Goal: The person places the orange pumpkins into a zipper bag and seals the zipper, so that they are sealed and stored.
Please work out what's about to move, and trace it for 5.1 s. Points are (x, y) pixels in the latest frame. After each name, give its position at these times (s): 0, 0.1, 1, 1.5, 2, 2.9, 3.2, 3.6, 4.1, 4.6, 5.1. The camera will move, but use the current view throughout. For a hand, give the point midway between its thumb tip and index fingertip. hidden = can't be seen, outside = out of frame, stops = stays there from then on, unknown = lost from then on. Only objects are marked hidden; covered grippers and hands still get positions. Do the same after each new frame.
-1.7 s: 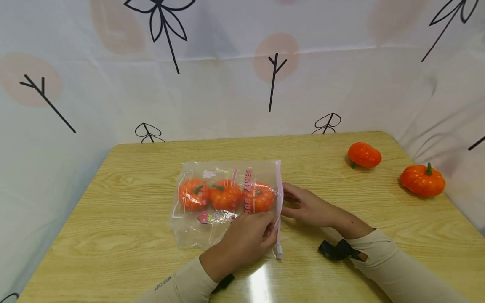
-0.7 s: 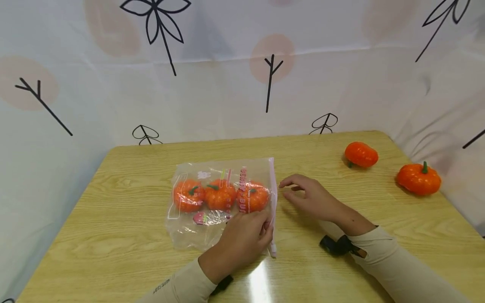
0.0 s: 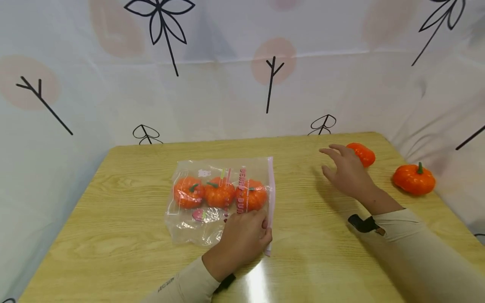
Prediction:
small orange pumpkin: (361, 155) (361, 155) (356, 153) (355, 155) (340, 161) (303, 182) (294, 189) (289, 200) (288, 210) (285, 209) (278, 204)
right hand: (329, 160) (335, 157) (355, 152) (355, 154) (341, 159) (307, 174) (299, 178) (293, 186) (286, 197) (284, 197) (279, 189)

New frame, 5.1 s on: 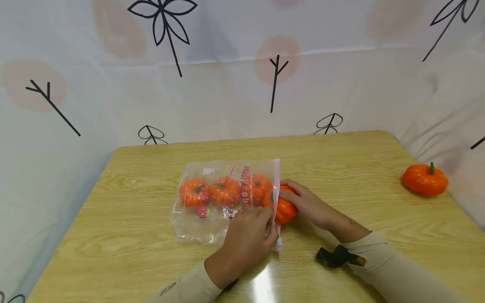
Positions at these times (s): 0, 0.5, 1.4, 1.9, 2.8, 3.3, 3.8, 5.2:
small orange pumpkin: (281, 205) (268, 203) (258, 205) (250, 205) (244, 199) stops
small orange pumpkin: (425, 180) (425, 180) (425, 180) (425, 180) (425, 180) (425, 180) (425, 180) (382, 174)
right hand: (282, 190) (281, 195) (281, 202) (278, 204) (298, 191) (361, 173) (409, 165) (389, 170)

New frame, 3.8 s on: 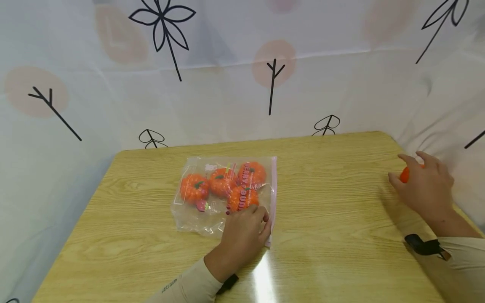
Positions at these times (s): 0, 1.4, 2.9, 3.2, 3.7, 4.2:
small orange pumpkin: (413, 176) (378, 174) (314, 189) (307, 193) (299, 197) (285, 199)
right hand: (405, 165) (386, 170) (318, 189) (311, 193) (302, 197) (291, 199)

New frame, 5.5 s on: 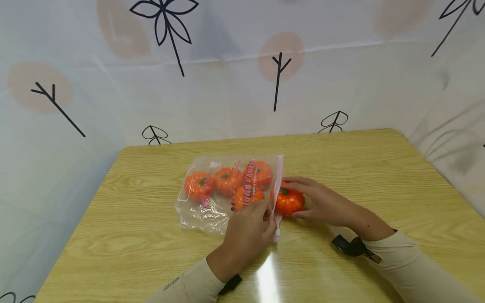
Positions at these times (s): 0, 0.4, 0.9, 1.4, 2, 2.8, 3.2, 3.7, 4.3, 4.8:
small orange pumpkin: (287, 201) (283, 203) (279, 203) (277, 203) (266, 202) (254, 203) (253, 203) (254, 197) stops
left hand: (279, 218) (284, 223) (287, 224) stops
right hand: (294, 201) (289, 203) (286, 204) (284, 202) (288, 202) (281, 209) (281, 209) (289, 201) (294, 225) (292, 223)

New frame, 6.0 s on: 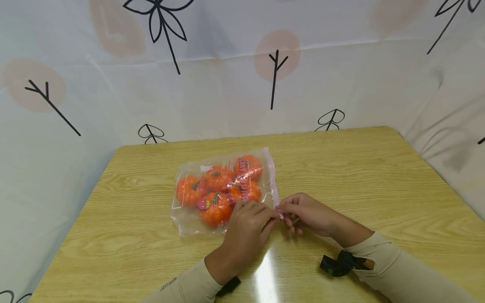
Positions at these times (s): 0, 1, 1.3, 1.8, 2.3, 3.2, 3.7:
clear zipper bag with pink print: (226, 192) (229, 195) (231, 195) (233, 197) (235, 199) (242, 205) (246, 207)
small orange pumpkin: (216, 209) (216, 209) (216, 209) (216, 209) (216, 209) (223, 219) (228, 220)
small orange pumpkin: (245, 194) (245, 194) (245, 194) (245, 194) (245, 194) (257, 207) (262, 210)
left hand: (286, 221) (293, 227) (294, 229) (296, 233) (299, 240) (301, 261) (300, 271)
right hand: (286, 216) (288, 208) (289, 205) (289, 203) (291, 200) (297, 191) (303, 183)

